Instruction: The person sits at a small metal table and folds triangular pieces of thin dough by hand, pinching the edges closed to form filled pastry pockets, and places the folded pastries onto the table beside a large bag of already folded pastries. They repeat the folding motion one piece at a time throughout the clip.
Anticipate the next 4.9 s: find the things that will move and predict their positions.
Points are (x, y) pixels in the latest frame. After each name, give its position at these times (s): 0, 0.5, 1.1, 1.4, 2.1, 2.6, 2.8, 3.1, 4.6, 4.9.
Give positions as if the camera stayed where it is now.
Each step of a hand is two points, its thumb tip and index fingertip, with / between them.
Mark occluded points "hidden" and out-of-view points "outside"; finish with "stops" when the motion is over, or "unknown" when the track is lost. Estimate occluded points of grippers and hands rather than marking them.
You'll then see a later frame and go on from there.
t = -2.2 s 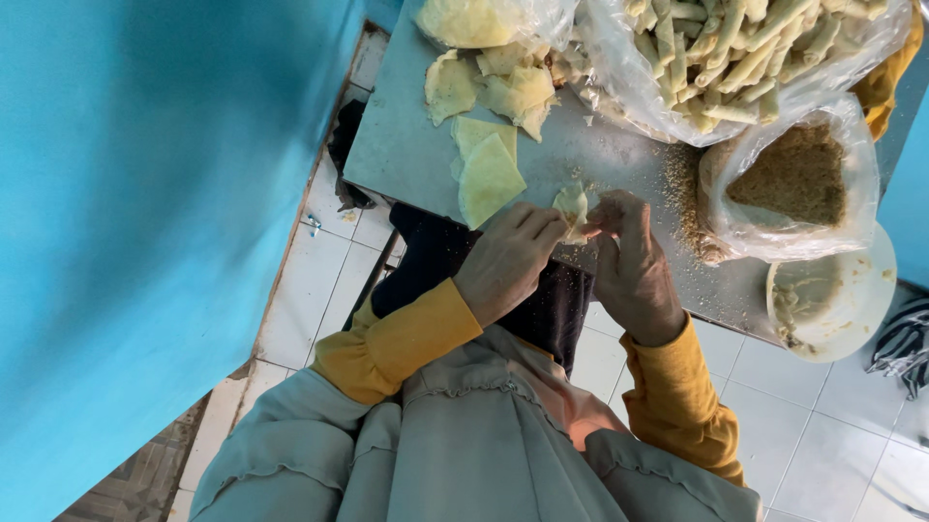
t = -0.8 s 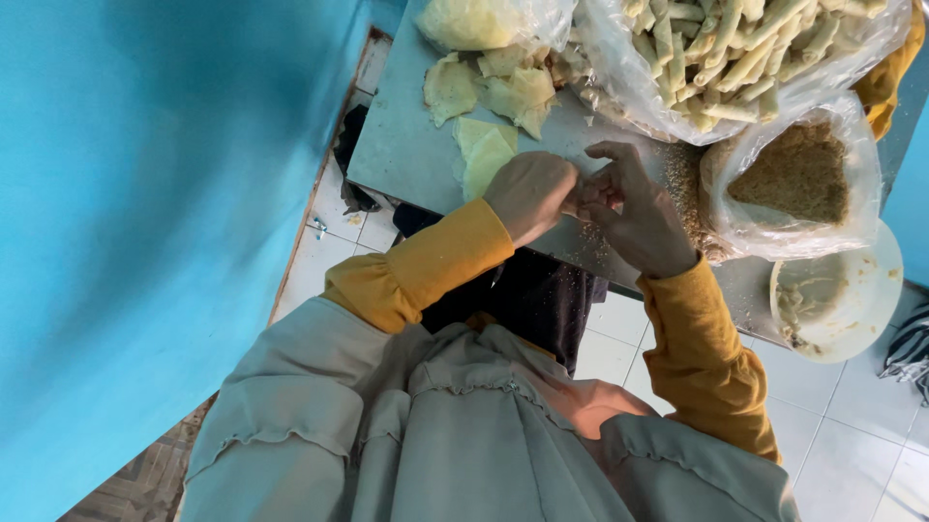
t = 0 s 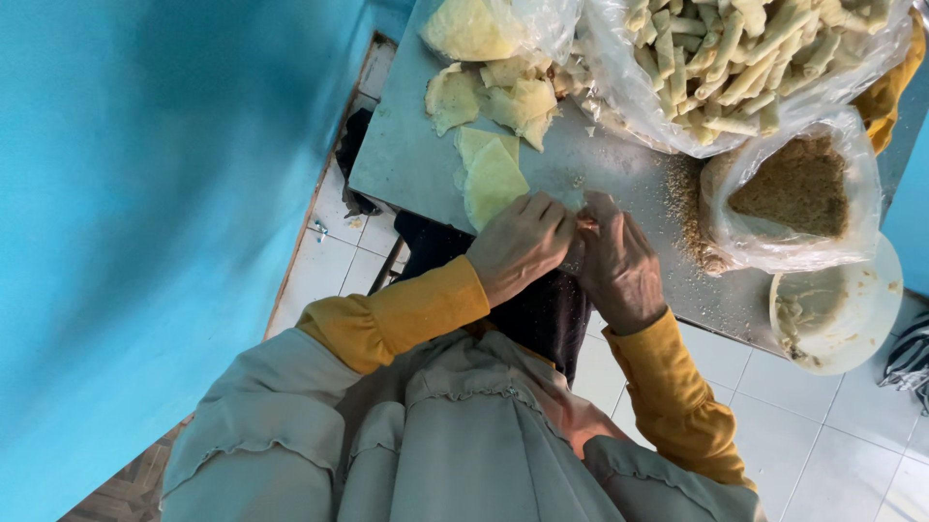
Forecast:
thin triangular dough wrapper: (493, 181) (493, 181) (497, 185) (494, 164) (563, 187) (577, 186) (577, 192) (572, 205) stops
thin triangular dough wrapper: hidden hidden hidden hidden hidden hidden hidden hidden (544, 208) (533, 226)
left hand: (555, 237)/(555, 219) (579, 220)/(576, 159) (467, 146)/(488, 116) (468, 145)/(473, 132) (544, 212)/(551, 199) (558, 234)/(573, 205) (564, 236)/(567, 215) (559, 224)/(554, 225) (535, 231)/(543, 215) (529, 231)/(532, 214)
right hand: (587, 219)/(594, 194) (594, 234)/(602, 179) (624, 129)/(631, 88) (511, 189)/(529, 153) (567, 224)/(591, 194) (584, 225)/(611, 198) (579, 230)/(610, 202) (560, 250)/(593, 215) (546, 245)/(574, 207) (590, 231)/(604, 206)

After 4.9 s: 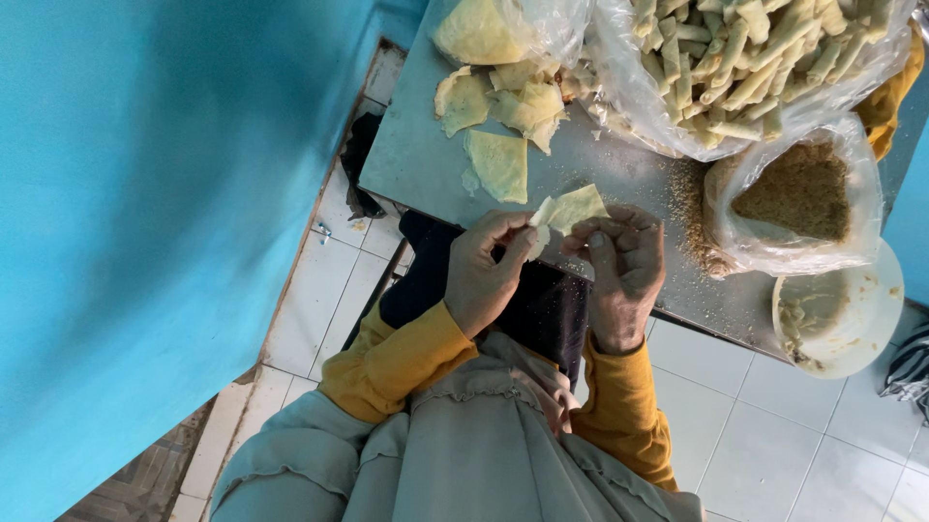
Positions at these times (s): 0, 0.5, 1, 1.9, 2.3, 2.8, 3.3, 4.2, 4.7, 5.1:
thin triangular dough wrapper: (578, 207) (578, 207) (578, 207) (582, 208) (583, 208) (584, 237) stops
thin triangular dough wrapper: (539, 229) (546, 255) (564, 249) (513, 153) (519, 159) stops
thin triangular dough wrapper: hidden hidden (539, 233) (483, 181) stops
left hand: (534, 234)/(537, 218) (533, 240)/(540, 227) (523, 235)/(523, 230) (475, 195)/(466, 154) (553, 239)/(562, 213) (537, 246)/(549, 244) (540, 246)/(552, 240) (547, 255)/(559, 244) stops
right hand: (594, 236)/(608, 212) (577, 244)/(599, 215) (593, 238)/(618, 217) (536, 199)/(565, 150) (596, 230)/(615, 202) (744, 325)/(759, 299) (740, 349)/(770, 320) (622, 259)/(584, 220) (604, 251)/(582, 205) (597, 261)/(579, 212)

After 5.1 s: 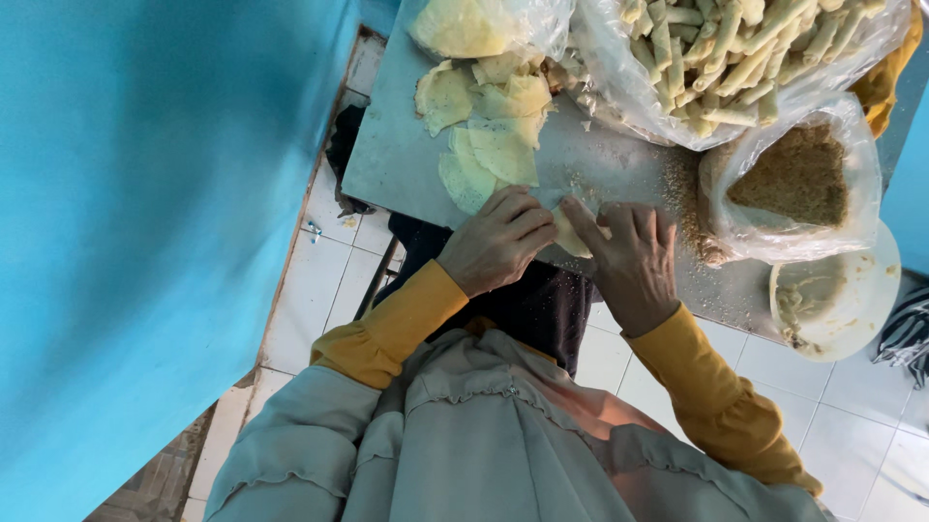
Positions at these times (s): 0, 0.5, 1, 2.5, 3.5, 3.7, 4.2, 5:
thin triangular dough wrapper: (572, 232) (577, 229) (577, 229) (575, 227) (579, 219) stops
left hand: (537, 247)/(551, 233) (542, 246)/(549, 233) (543, 242)/(548, 232) (544, 247)/(551, 240) (559, 246)/(565, 232) (559, 235)/(569, 228) (559, 232)/(559, 220) (553, 219)/(557, 205)
right hand: (589, 251)/(568, 202) (628, 281)/(585, 261) (740, 178)/(774, 148) (608, 228)/(617, 209) (596, 246)/(604, 196) (581, 245)/(583, 201) (577, 238)/(591, 205) (591, 209)/(597, 182)

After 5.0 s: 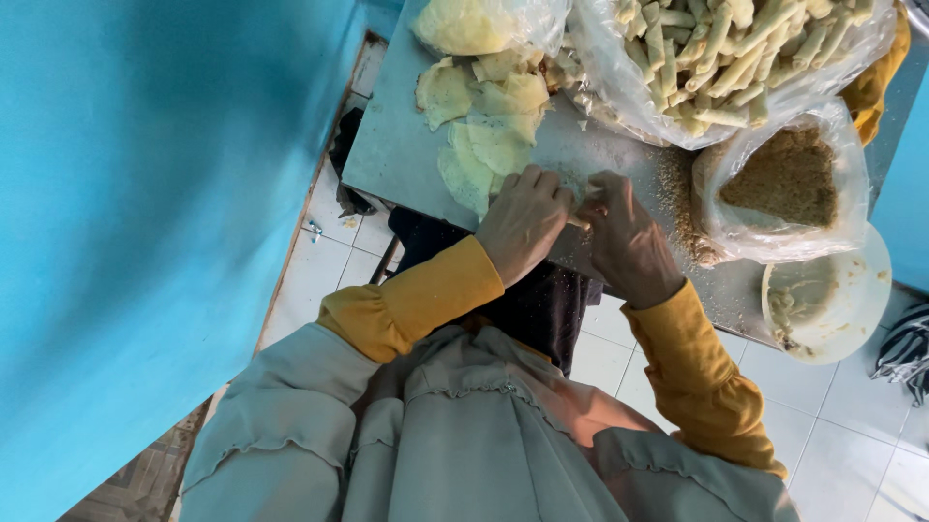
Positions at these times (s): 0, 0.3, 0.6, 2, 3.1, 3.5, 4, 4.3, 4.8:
thin triangular dough wrapper: (498, 145) (498, 145) (498, 145) (506, 158) (566, 226) (567, 228) (571, 224) (571, 227) (564, 224)
left hand: (552, 220)/(555, 207) (553, 219)/(555, 207) (552, 220)/(555, 207) (488, 165)/(490, 127) (532, 266)/(537, 243) (536, 266)/(539, 244) (540, 263)/(547, 240) (543, 266)/(549, 241) (542, 250)/(537, 214)
right hand: (588, 211)/(594, 184) (579, 225)/(590, 194) (582, 221)/(586, 180) (527, 173)/(528, 123) (738, 337)/(763, 299) (751, 342)/(765, 321) (593, 244)/(583, 206) (608, 246)/(575, 200) (763, 205)/(744, 193)

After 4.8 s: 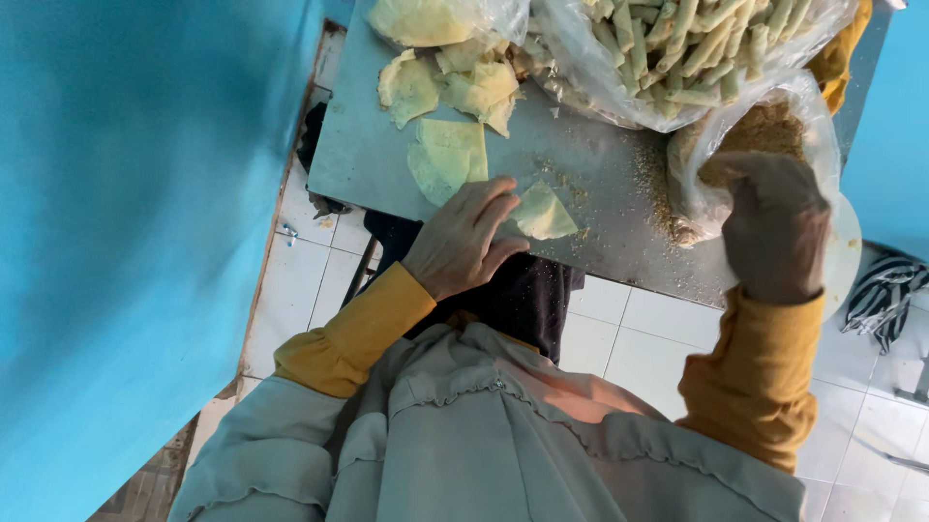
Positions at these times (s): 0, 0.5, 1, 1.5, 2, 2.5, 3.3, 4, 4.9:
thin triangular dough wrapper: (541, 213) (544, 211) (544, 211) (540, 214) (547, 215) (545, 211) (541, 206) (543, 197) (538, 181)
thin triangular dough wrapper: (440, 164) (440, 164) (440, 164) (440, 164) (440, 164) (440, 164) (440, 164) (440, 164) (460, 184)
left hand: (521, 241)/(513, 205) (518, 227)/(505, 200) (518, 225)/(506, 202) (511, 221)/(505, 212) (509, 238)/(529, 211) (531, 234)/(538, 219) (523, 212)/(528, 198) (525, 206)/(527, 195) (468, 178)/(459, 128)
right hand: (738, 181)/(719, 170) (693, 133)/(721, 133) (576, 208)/(593, 175) (575, 215)/(582, 204) (586, 220)/(579, 187) (551, 245)/(554, 203) (548, 203)/(553, 160) (549, 203)/(559, 150) (553, 192)/(554, 139)

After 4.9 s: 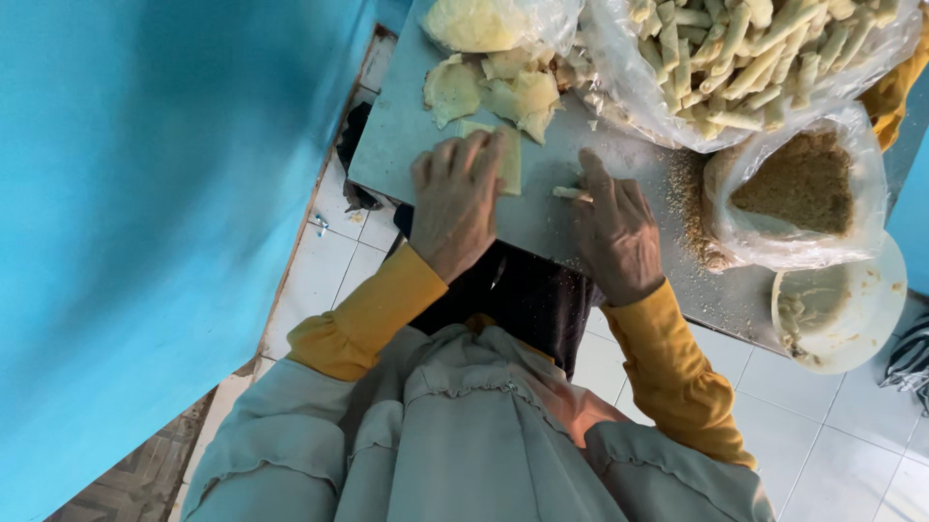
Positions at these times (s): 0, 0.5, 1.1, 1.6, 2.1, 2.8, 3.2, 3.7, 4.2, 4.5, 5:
thin triangular dough wrapper: (495, 189) (505, 200) (558, 235) (554, 233) (538, 238) (539, 240) (546, 235) stops
left hand: (503, 184)/(500, 135) (511, 216)/(499, 209) (531, 266)/(534, 232) (523, 252)/(527, 236) stops
right hand: (586, 205)/(592, 153) (581, 198)/(583, 153) (781, 367)/(799, 343) (784, 339)/(785, 333) (582, 239)/(537, 206) (573, 239)/(536, 204) (599, 231)/(557, 198) (581, 237)/(560, 210) (588, 237)/(550, 210) (622, 239)/(605, 231) (599, 244)/(563, 212)

